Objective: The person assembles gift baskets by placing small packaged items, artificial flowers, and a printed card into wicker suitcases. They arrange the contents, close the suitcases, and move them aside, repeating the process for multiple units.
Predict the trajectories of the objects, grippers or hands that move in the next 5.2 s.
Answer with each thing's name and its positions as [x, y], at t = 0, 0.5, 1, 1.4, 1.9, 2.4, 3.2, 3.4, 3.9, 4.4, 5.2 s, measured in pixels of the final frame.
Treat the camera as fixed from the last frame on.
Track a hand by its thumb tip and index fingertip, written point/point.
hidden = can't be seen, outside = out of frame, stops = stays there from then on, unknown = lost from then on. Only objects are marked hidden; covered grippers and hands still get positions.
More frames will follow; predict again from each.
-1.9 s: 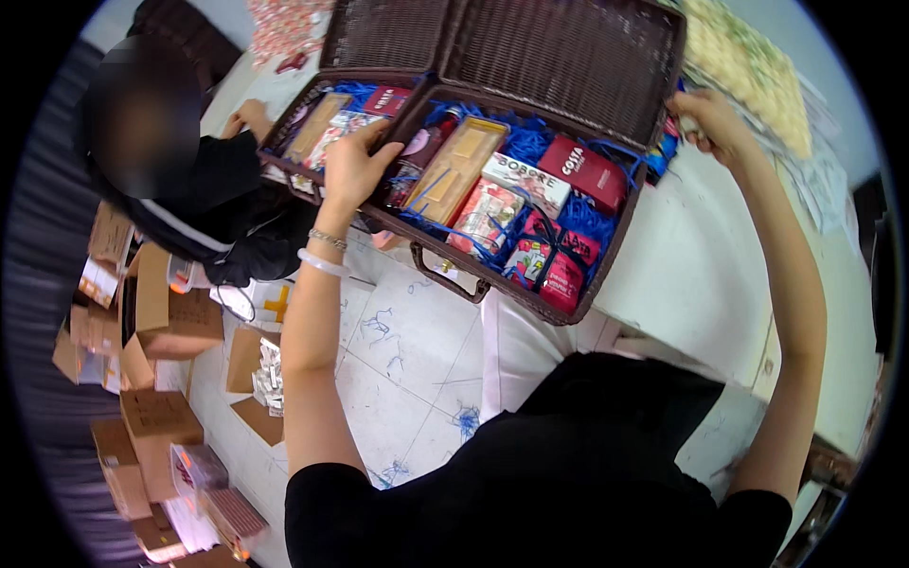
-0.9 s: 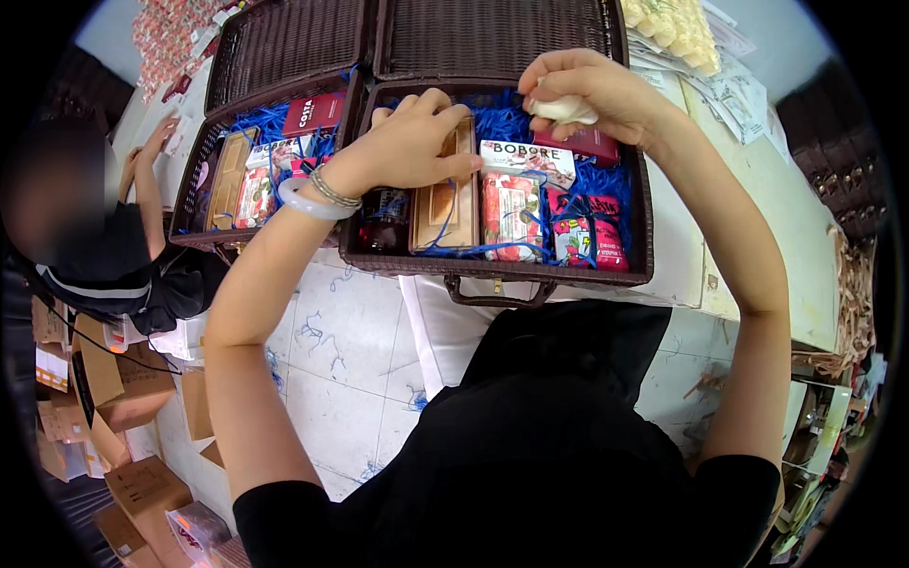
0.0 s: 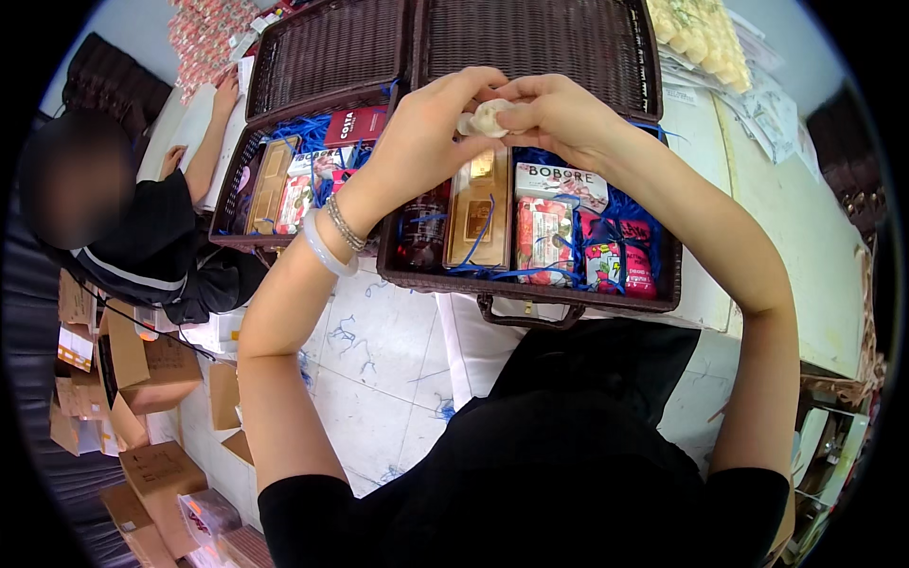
small white flower sprig: hidden hidden hidden hidden outside [625, 151] hidden hidden hidden [597, 249] [597, 249]
printed wedding card: hidden hidden hidden hidden hidden hidden [777, 127] [771, 115] [793, 122] [602, 120] [485, 205]
left hand: [490, 123]/[488, 110] [469, 122]/[473, 115] [470, 136]/[482, 128] [486, 145]/[493, 130] [502, 173]/[509, 156] [608, 151]/[617, 137] [583, 236]/[605, 224] [592, 251]/[614, 228] [599, 296]/[632, 271] [457, 21]/[489, 46] [485, 298]/[487, 217]
right hand: [493, 111]/[482, 109] [517, 141]/[505, 127] [503, 171]/[499, 136] [650, 27]/[648, 16] outside [673, 116]/[665, 97] [785, 156]/[781, 155] [765, 124]/[764, 129] [820, 133]/[819, 140] [708, 200]/[713, 188] [671, 63]/[670, 62]

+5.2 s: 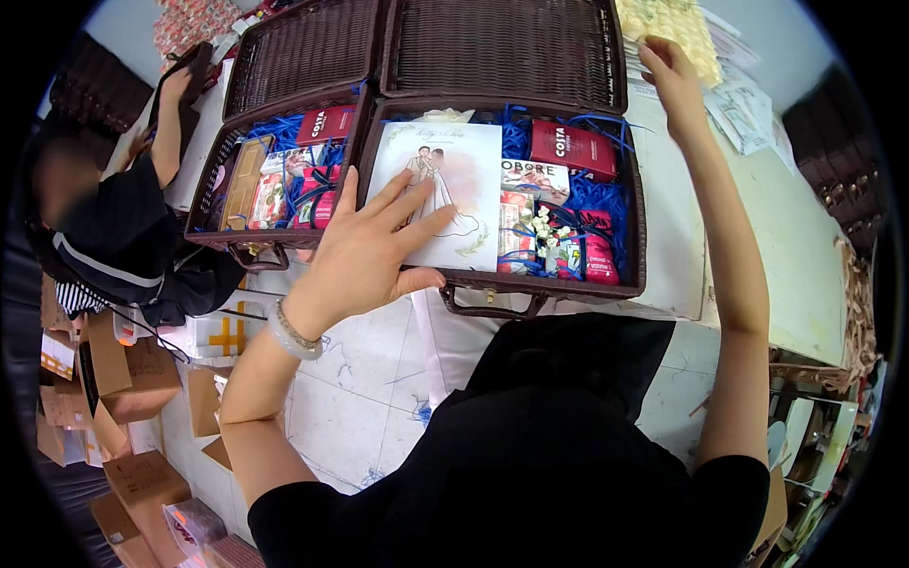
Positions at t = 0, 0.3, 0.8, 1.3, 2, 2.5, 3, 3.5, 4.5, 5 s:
brown wicker suitcase: [504, 149] [501, 144] [495, 185] [709, 220] [813, 248] stops
brown wicker suitcase: [288, 135] [288, 135] [288, 135] [288, 135] [300, 133] [318, 138] [309, 155] [405, 142] [682, 178] [674, 173]
ribbon-tied snack packet bundle: hidden hidden hidden [535, 107] [535, 107] [513, 100] [541, 74] hidden hidden hidden
left hand: [439, 287]/[440, 207] [443, 282]/[412, 178] [347, 298]/[333, 262] [628, 295]/[615, 216] [256, 61]/[250, 49] [243, 109]/[249, 111] [224, 148]/[224, 133] [300, 114]/[294, 92] [526, 0]/outside [539, 26]/[529, 11]
right hand: [630, 52]/[631, 52] [626, 4]/[589, 12] [669, 138]/[637, 135] [801, 255]/[781, 245] [763, 197]/[783, 169] [542, 132]/[499, 96] [548, 89]/[535, 40] outside [780, 170]/[774, 161] [779, 168]/[772, 159]

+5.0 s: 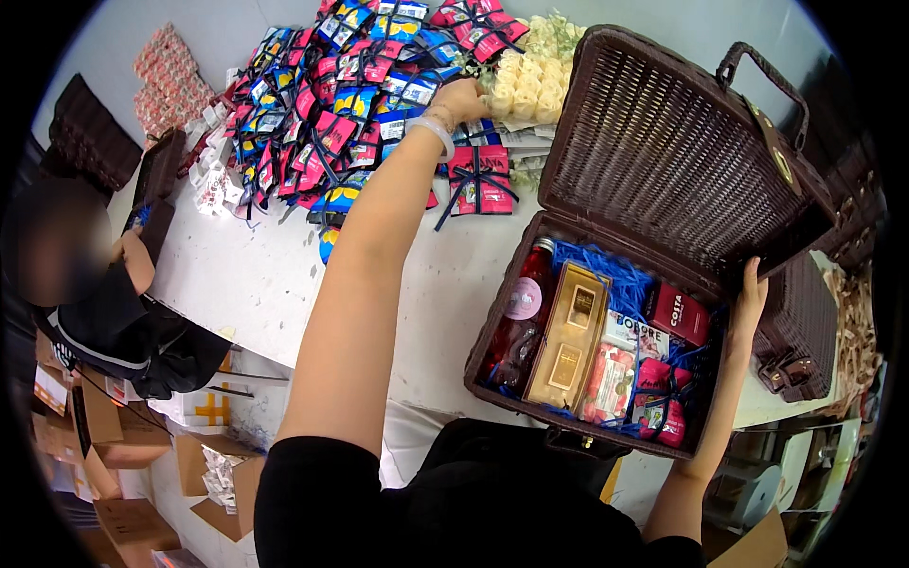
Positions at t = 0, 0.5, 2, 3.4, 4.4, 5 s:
brown wicker suitcase: [639, 270] [636, 269] [570, 301] stops
cream artificial rose: [490, 97] [465, 76] [548, 325] [557, 308] [551, 316] [536, 289]
left hand: [493, 117]/[484, 98] [465, 83]/[453, 72] [531, 305]/[533, 286] [543, 315]/[554, 294] [575, 309]/[585, 301] [509, 205]/[577, 262]
right hand: [756, 255]/[750, 239] [753, 255]/[746, 240] [576, 304]/[578, 276] [571, 337]/[569, 282] [564, 337]/[556, 267] [532, 314]/[526, 262]

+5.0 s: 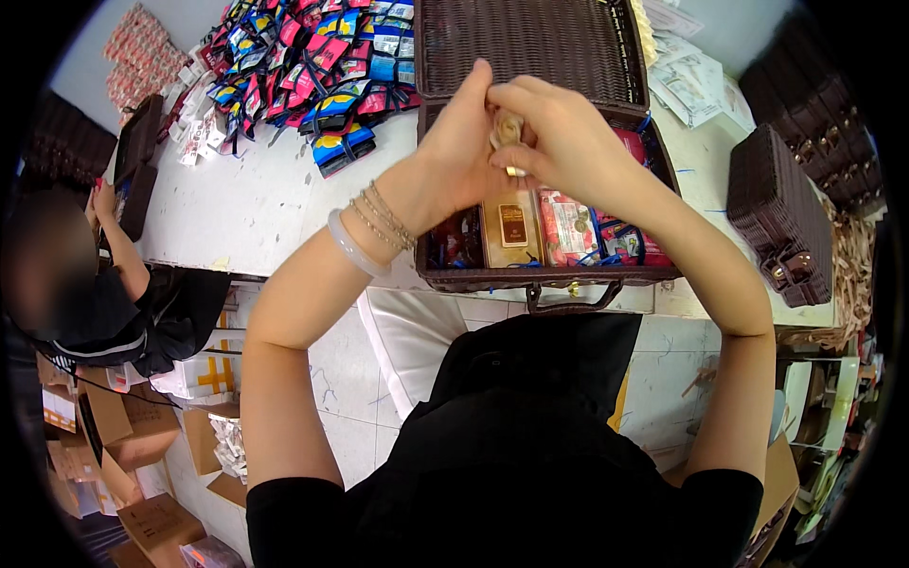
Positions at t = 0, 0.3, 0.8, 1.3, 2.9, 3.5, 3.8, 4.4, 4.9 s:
cream artificial rose: [508, 135] [513, 99] [474, 129] [433, 147] stops
small white flower sprig: hidden hidden hidden hidden [592, 193] [549, 188] [555, 191] stops
left hand: [474, 60]/[541, 103] [517, 155]/[513, 150] [541, 299]/[553, 226] [507, 313]/[530, 240] [515, 320]/[562, 269] [517, 306]/[559, 275] [517, 306]/[557, 277] [516, 310]/[563, 271] [430, 122]/[407, 76]
right hand: [507, 146]/[494, 99] [516, 91]/[510, 82] [483, 140]/[477, 133] [656, 65]/[657, 61] [610, 198]/[599, 176] [577, 217]/[573, 207] [590, 200]/[588, 191] [604, 213]/[603, 199] [593, 231]/[591, 195]

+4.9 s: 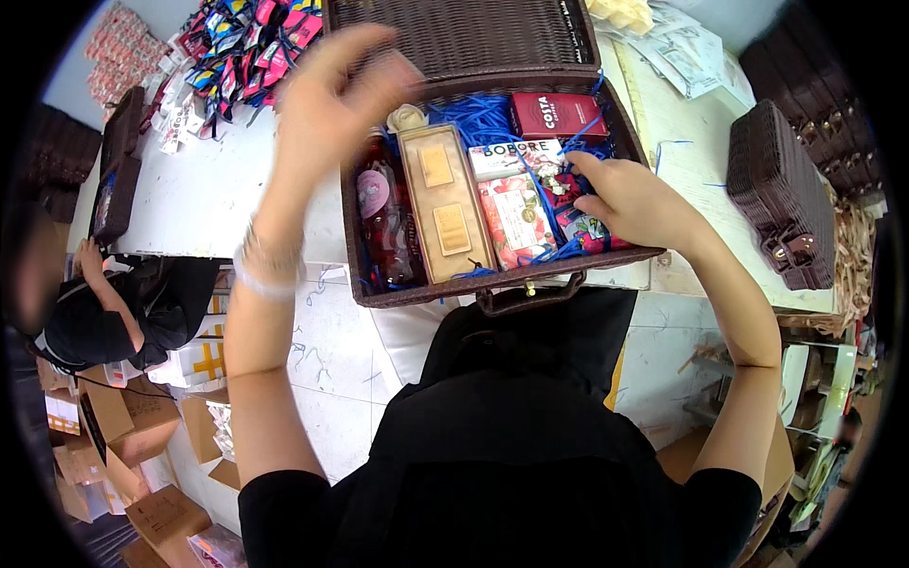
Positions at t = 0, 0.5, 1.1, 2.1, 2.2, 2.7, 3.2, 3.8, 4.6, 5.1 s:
brown wicker suitcase: [780, 192] [780, 192] [780, 192] [780, 192] [780, 192] [780, 192] [780, 192] [780, 192] [798, 211] [822, 208]
brown wicker suitcase: [486, 142] [486, 142] [478, 122] [484, 120] [486, 121] [448, 150] [536, 179] [700, 201] [686, 182] [827, 205]
printed wedding card: hidden hidden [692, 52] [426, 192] [404, 199] [395, 225] hidden hidden hidden hidden
left hand: [399, 89]/[375, 43] [349, 31]/[356, 40] [333, 46]/[337, 49] [356, 33]/[353, 41] [358, 32]/[354, 43] [233, 81]/[308, 33] [317, 242]/[352, 196] [500, 152]/[531, 138] [604, 239]/[643, 182] [754, 201]/[781, 170]
right hand: [582, 203]/[580, 164] [588, 185]/[583, 144] [689, 64]/[690, 74] [466, 267]/[454, 253] [459, 284]/[410, 265] [655, 423]/[694, 345] [683, 219]/[663, 180] [763, 260]/[747, 230] [778, 190]/[777, 178] [819, 221]/[827, 217]

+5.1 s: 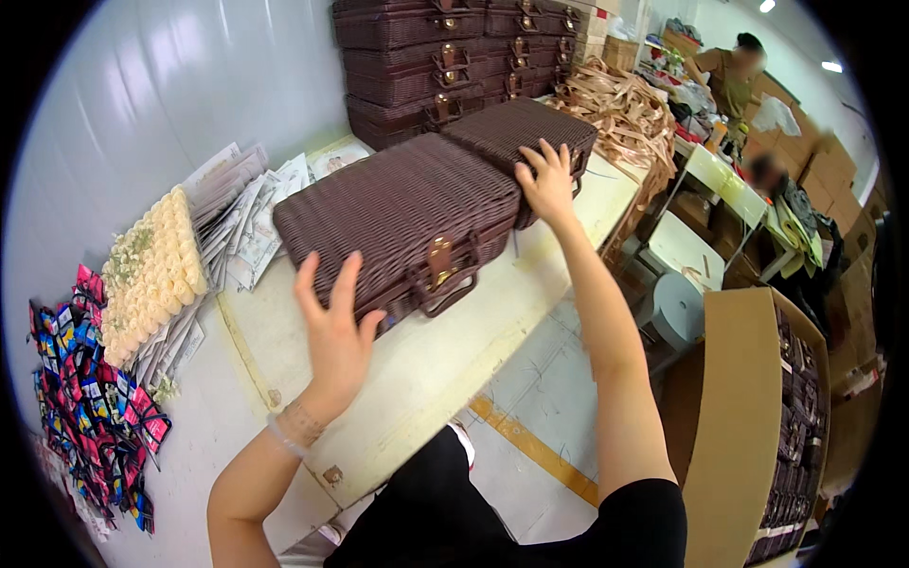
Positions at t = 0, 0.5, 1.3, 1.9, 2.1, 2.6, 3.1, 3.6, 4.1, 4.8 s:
brown wicker suitcase: [523, 142] [544, 109] [544, 109] hidden hidden hidden hidden hidden hidden hidden
brown wicker suitcase: [398, 227] [437, 138] [405, 142] hidden hidden hidden hidden hidden hidden hidden
brown wicker suitcase: hidden hidden hidden hidden [131, 510] [121, 506] [236, 410] [335, 327] [323, 335] [246, 417]
blue ribbon-tied snack bundle: hidden hidden hidden hidden hidden hidden hidden [167, 447] [174, 478] [128, 495]
left hand: [377, 311]/[354, 258] [445, 201]/[439, 157] [348, 419]/[351, 384] unknown
right hand: [516, 169]/[522, 150] [553, 124]/[548, 126] [569, 145]/[582, 134] [113, 394]/[137, 370] [98, 430]/[112, 398] [101, 420]/[81, 368] [309, 199]/[315, 166] [353, 209]/[356, 194] [339, 214]/[343, 201] [211, 266]/[207, 243]

